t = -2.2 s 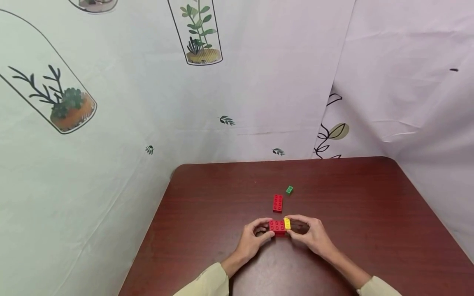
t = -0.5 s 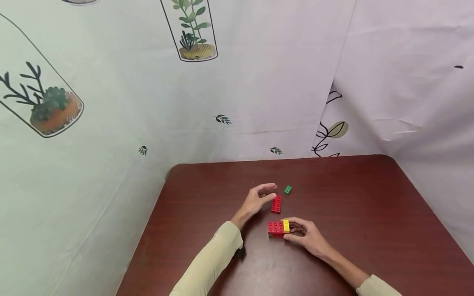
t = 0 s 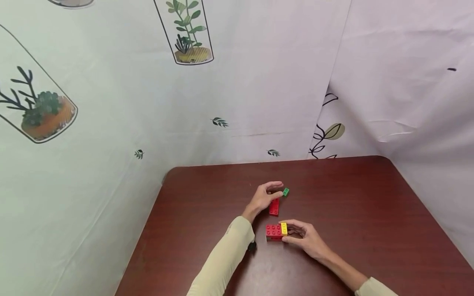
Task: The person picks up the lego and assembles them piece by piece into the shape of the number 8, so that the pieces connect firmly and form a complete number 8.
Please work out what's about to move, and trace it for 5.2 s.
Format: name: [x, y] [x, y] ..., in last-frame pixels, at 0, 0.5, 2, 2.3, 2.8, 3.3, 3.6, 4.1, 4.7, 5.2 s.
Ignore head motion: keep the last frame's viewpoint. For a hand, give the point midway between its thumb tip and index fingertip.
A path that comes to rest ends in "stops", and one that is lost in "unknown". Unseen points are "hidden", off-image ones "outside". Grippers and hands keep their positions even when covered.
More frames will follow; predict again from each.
small green lego brick: [286, 192] [286, 191] [285, 190] [280, 189] [274, 199] [269, 217] [267, 224] stops
left hand: [281, 190] [285, 191] [284, 192] [278, 190] [273, 200] [267, 219] [265, 226] [265, 230] stops

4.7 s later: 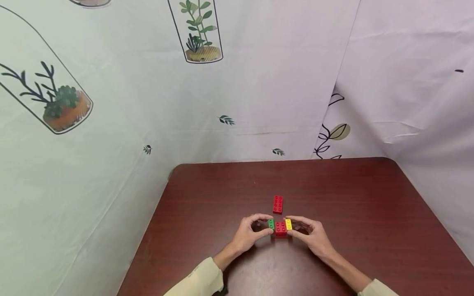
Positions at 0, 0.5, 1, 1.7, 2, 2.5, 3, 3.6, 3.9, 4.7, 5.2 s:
right hand: [286, 227] [285, 228] [286, 228] [286, 227] [286, 228] [284, 230] [285, 219] [284, 230] [288, 226] [275, 209] [276, 210]

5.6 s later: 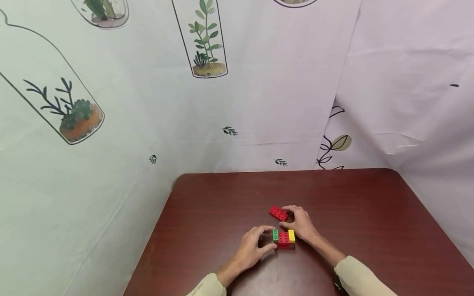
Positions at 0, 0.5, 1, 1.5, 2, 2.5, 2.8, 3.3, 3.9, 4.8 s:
long red lego brick: [278, 214] [279, 213] [281, 213] [285, 212] [286, 219] [284, 230] stops
right hand: [279, 219] [280, 220] [284, 217] [289, 215] [290, 224] [288, 234] stops

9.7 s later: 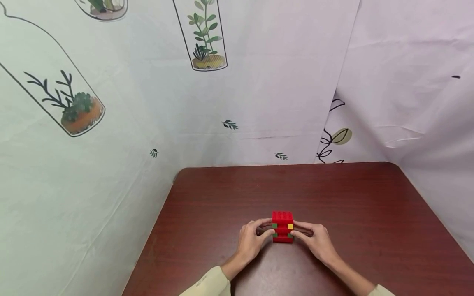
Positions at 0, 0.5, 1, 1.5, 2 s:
small green lego brick: [275, 225] [274, 218] [274, 211] stops
long red lego brick: [282, 218] [282, 210] [281, 206] stops
red, green and yellow lego assembly: [283, 234] [283, 228] [282, 223] stops
left hand: [272, 228] [272, 223] [272, 219] stops
right hand: [289, 230] [290, 224] [288, 220] stops

